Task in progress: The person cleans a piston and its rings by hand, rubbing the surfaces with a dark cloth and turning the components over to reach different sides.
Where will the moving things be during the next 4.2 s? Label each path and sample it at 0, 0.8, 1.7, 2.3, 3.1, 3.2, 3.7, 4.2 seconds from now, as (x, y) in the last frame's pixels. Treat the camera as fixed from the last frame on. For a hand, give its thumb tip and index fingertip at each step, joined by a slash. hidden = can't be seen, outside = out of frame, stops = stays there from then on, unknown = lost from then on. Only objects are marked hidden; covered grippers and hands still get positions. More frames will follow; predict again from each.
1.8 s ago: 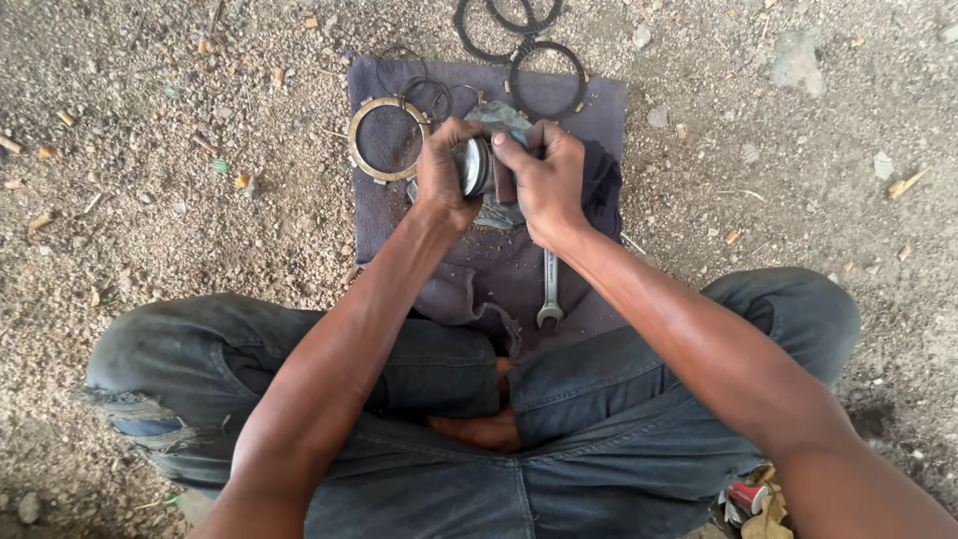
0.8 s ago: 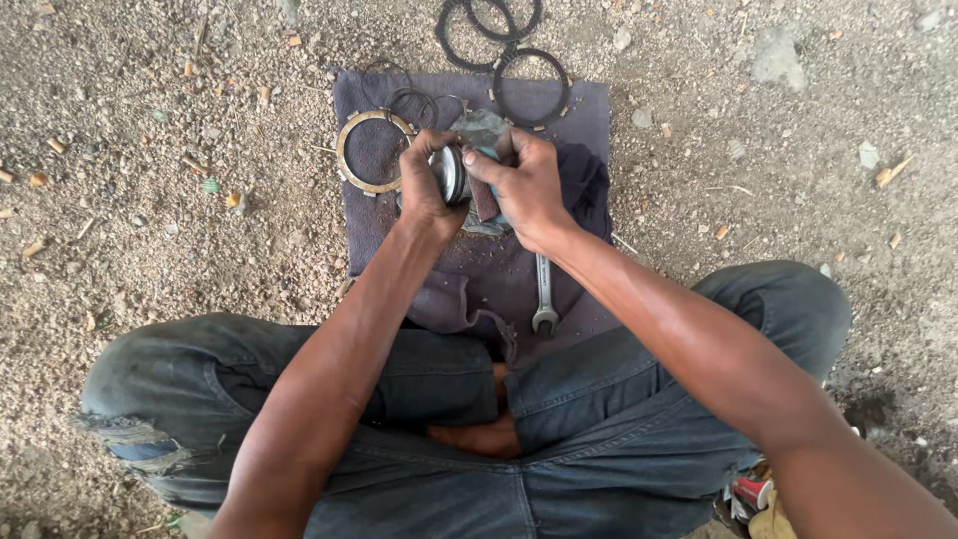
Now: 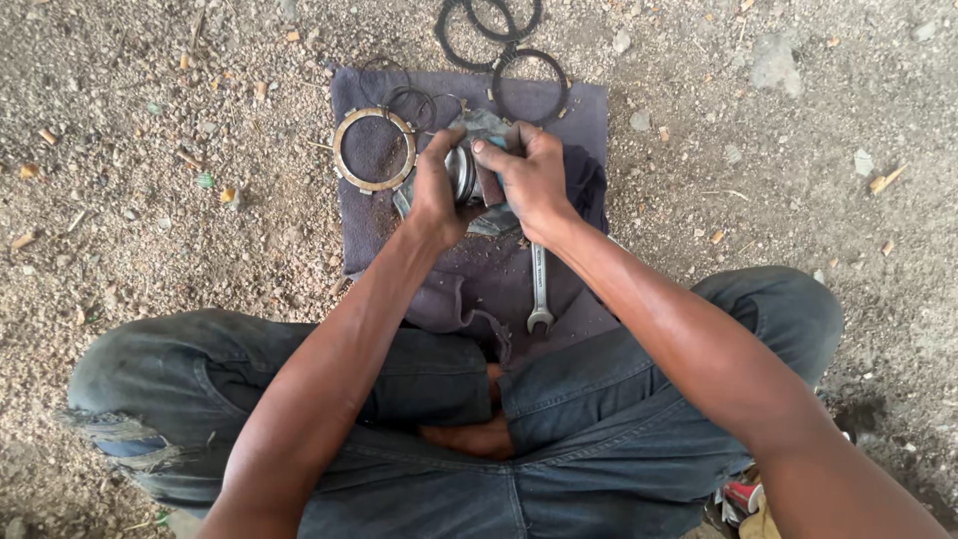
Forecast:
metal piston: (465, 174) (457, 176) (460, 177) (462, 179) (460, 171) (459, 170) (485, 179) (498, 185)
folded brown and blue emery cloth: (489, 178) (484, 182) (485, 178) (483, 181) (502, 176) (498, 169) (514, 133) (497, 141)
left hand: (457, 133)/(482, 141) (451, 136)/(456, 139) (448, 135)/(462, 135) (456, 139)/(465, 139) (440, 128)/(463, 128) (435, 120)/(463, 126) (485, 133)/(499, 136) (503, 225)/(514, 173)
right hand: (475, 141)/(493, 154) (475, 146)/(501, 165) (478, 145)/(496, 162) (477, 147)/(499, 166) (491, 140)/(496, 150) (487, 145)/(487, 148) (496, 127)/(497, 131) (477, 154)/(481, 147)

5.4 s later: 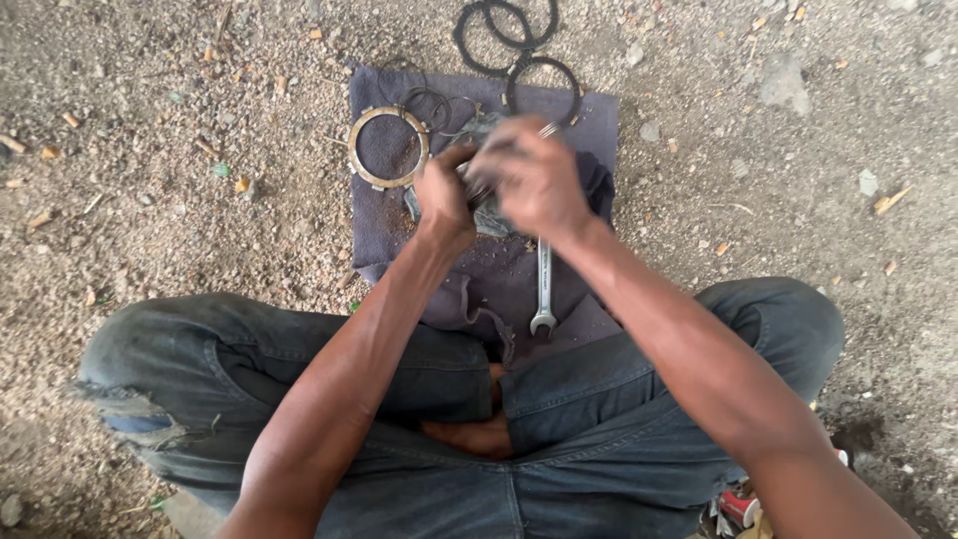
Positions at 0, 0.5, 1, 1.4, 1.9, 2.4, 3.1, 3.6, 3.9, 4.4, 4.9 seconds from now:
metal piston: (476, 186) (477, 188) (476, 192) (486, 197) (487, 196) (494, 208) (493, 197) (477, 193) (482, 197) (478, 197) (474, 198)
left hand: (466, 149)/(481, 145) (465, 152)/(484, 151) (470, 158)/(487, 154) (477, 159)/(475, 162) (486, 159)/(475, 166) (496, 165)/(484, 174) (480, 163)/(469, 173) (463, 170)/(452, 179) (466, 175)/(455, 185) (459, 167)/(449, 177) (449, 167)/(446, 173)
right hand: (498, 171)/(473, 173) (506, 181)/(477, 179) (485, 194)/(470, 191) (503, 177)/(481, 167) (513, 173)/(500, 181) (507, 209)/(505, 213) (502, 233)/(496, 159) (485, 230)/(502, 160) (464, 266)/(502, 153) (476, 275)/(515, 138) (490, 260)/(511, 138)

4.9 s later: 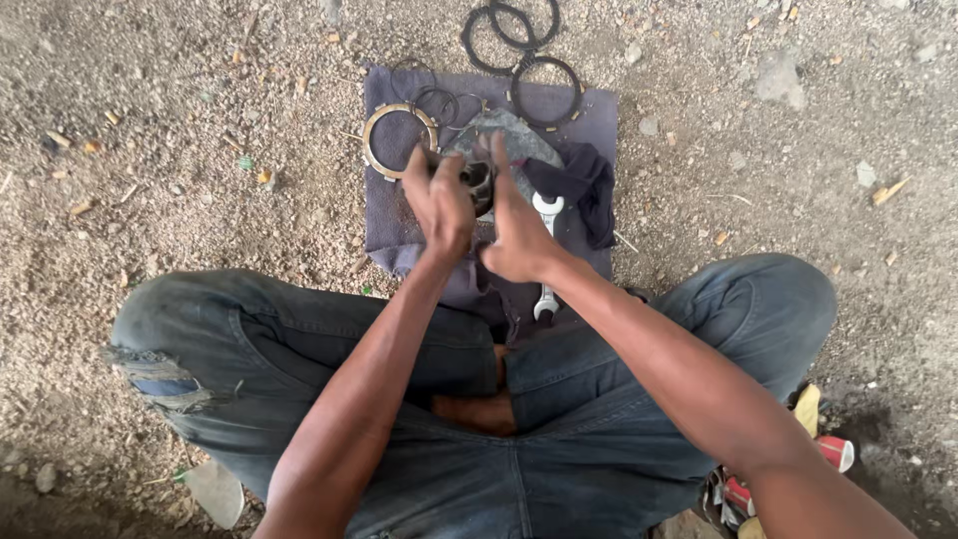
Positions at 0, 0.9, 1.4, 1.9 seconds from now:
metal piston: (474, 187) (454, 192) (456, 191) (466, 189)
right hand: (490, 247)/(509, 129) (470, 271)/(463, 167) (490, 255)/(463, 172) (503, 218)/(476, 138)

